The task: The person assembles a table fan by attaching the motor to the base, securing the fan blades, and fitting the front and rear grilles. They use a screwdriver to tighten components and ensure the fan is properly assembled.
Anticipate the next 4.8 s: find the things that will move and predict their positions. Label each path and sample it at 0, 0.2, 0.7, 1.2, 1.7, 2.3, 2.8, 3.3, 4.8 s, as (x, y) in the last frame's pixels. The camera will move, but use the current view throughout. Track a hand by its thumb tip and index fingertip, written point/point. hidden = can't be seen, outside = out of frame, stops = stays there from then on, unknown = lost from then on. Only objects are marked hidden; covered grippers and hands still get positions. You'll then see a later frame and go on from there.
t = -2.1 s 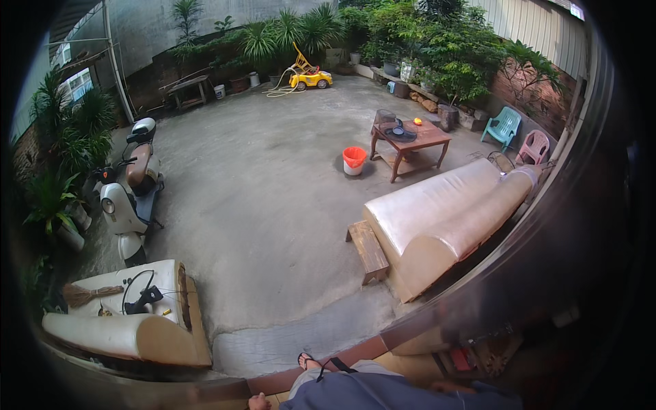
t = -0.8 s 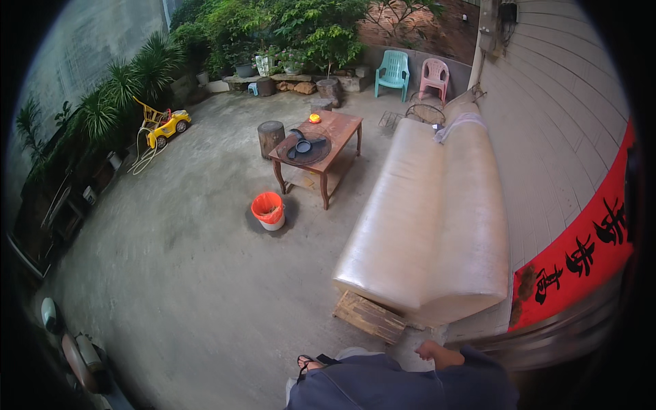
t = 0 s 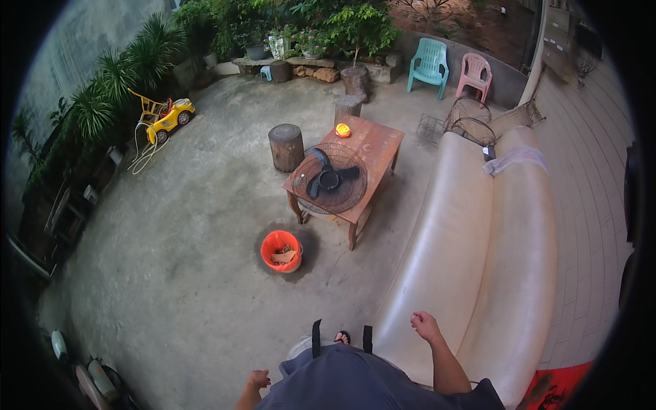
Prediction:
grey towel with pink stripes: (516, 159) (516, 159) (516, 159) (516, 159) (516, 159) (508, 163) (466, 132) (414, 120) (387, 221)
left hand: (269, 371)/(268, 375) (282, 335)/(280, 343) (333, 240)/(327, 244) (343, 181)/(323, 187) (347, 204)/(334, 204) (330, 206)/(319, 207) (416, 138)/(401, 136) (414, 136)/(416, 137) (382, 241)/(392, 250)
right hand: (413, 318)/(413, 316) (422, 303)/(421, 303) (458, 297)/(456, 301) (494, 217)/(496, 222) (521, 169)/(520, 180) (522, 167)/(521, 171) (495, 114)/(494, 118) (421, 104)/(420, 110) (420, 167)/(423, 169)

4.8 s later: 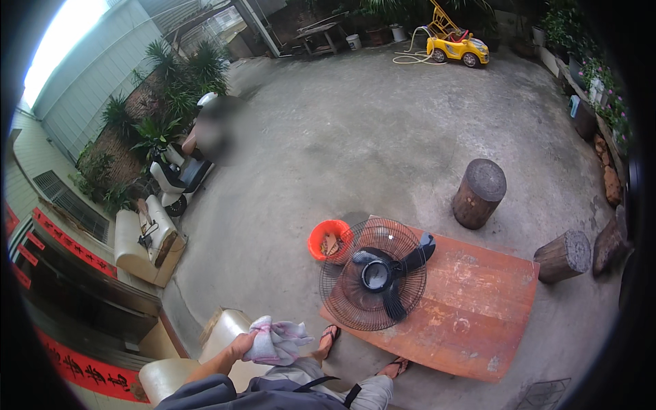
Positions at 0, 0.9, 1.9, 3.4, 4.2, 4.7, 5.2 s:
grey towel with pink stripes: (277, 342) (224, 279) (163, 229) (145, 203) (135, 203) (137, 192) (144, 168)
black fan guard ring: hidden (148, 230) (148, 230) (148, 230) (127, 215) (135, 191) (142, 172)
left hand: (256, 331)/(259, 341) (231, 275)/(233, 276) (221, 334)/(225, 335) (140, 244)/(145, 246) (127, 215)/(128, 214) (130, 195)/(130, 196) (134, 190)/(140, 188)
right hand: (423, 409)/outside (216, 257)/(213, 261) (164, 214)/(164, 223) (138, 196)/(138, 200) (131, 197)/(130, 200) (137, 183)/(138, 186) (136, 170)/(139, 168)

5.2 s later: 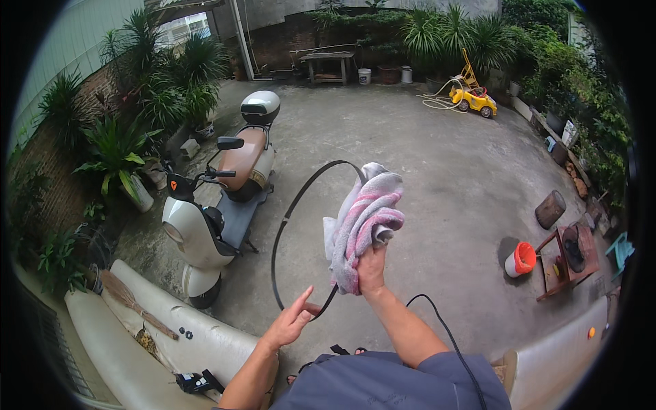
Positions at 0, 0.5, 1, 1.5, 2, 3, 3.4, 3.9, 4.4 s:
grey towel with pink stripes: (363, 225) (496, 231) (507, 239) (540, 255) (556, 291) (568, 279) (589, 298) (582, 303) (548, 377)
black fan guard ring: (320, 241) (441, 230) (492, 221) (529, 224) (579, 265) (575, 251) (578, 260) (592, 280) (603, 290)
left hand: (312, 313)/(315, 297) (375, 303)/(375, 284) (466, 260)/(467, 251) (512, 254)/(514, 273) (574, 263)/(571, 272) (566, 265)/(561, 263) (550, 248)/(552, 245) (589, 264)/(584, 264) (603, 278)/(600, 280)
right hand: (365, 234)/(359, 225) (512, 221)/(502, 219) (534, 235)/(531, 232) (536, 255)/(541, 250) (549, 289)/(554, 283) (590, 293)/(586, 287) (600, 300)/(597, 292) (595, 318)/(593, 314) (547, 400)/(548, 398)

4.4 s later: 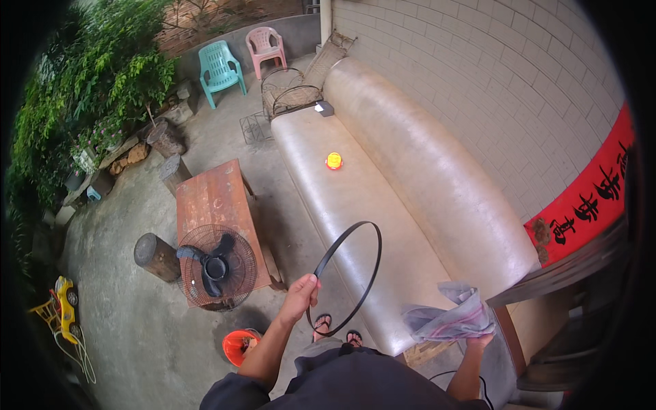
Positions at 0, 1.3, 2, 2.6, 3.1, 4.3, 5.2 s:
grey towel with pink stripes: (451, 318) outside hidden hidden hidden hidden hidden
left hand: (313, 276)/(318, 287) outside unknown
right hand: (495, 324)/(486, 311) outside unknown

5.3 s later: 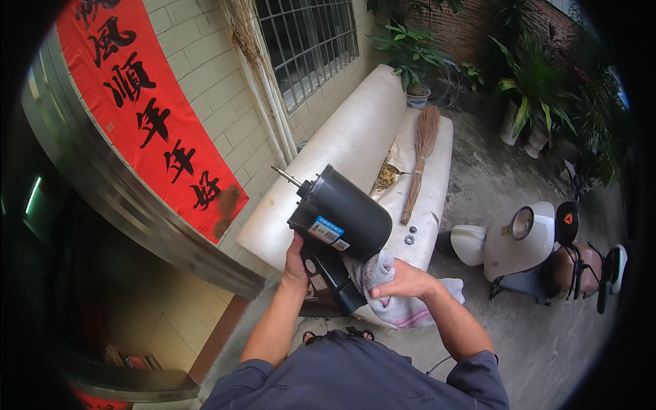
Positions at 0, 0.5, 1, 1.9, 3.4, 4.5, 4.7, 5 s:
grey towel with pink stripes: (395, 292) (381, 286) (382, 287) (359, 264) (307, 198) (366, 216) (313, 218) (316, 263)
black fan motor with base: (336, 241) (342, 238) (352, 244) (337, 244) (274, 260) (281, 237) stops
left hand: (296, 232)/(312, 222) (300, 227)/(325, 220) (314, 228)/(342, 226) (310, 244)/(329, 238) (275, 238)/(295, 239) (284, 228)/(304, 224) (287, 233)/(304, 229) (285, 220)/(299, 218)
right hand: (370, 297)/(361, 277) (364, 275)/(358, 259) (368, 280)/(365, 260) (347, 282)/(350, 244) (304, 202)/(297, 185) (354, 195)/(348, 189) (311, 237)/(304, 221) (333, 272)/(311, 268)

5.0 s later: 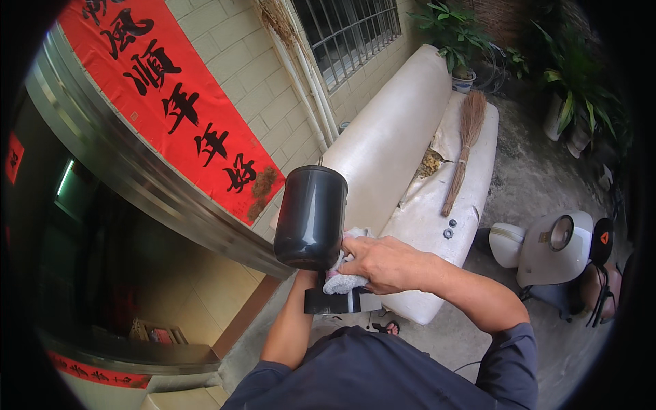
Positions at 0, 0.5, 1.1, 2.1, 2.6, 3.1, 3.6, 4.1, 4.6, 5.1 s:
grey towel with pink stripes: (346, 266) (365, 275) (322, 270) (199, 401) outside outside outside hidden outside outside
black fan motor with base: (315, 238) (315, 240) (273, 269) outside outside hidden hidden hidden hidden hidden
left hand: (318, 215)/(334, 212) (321, 232)/(336, 232) (291, 253)/(293, 254) (212, 398)/(227, 390) outside unknown
right hand: (363, 278)/(341, 272) (381, 299)/(359, 290) (325, 296)/(318, 274) outside/(198, 402) outside outside unknown

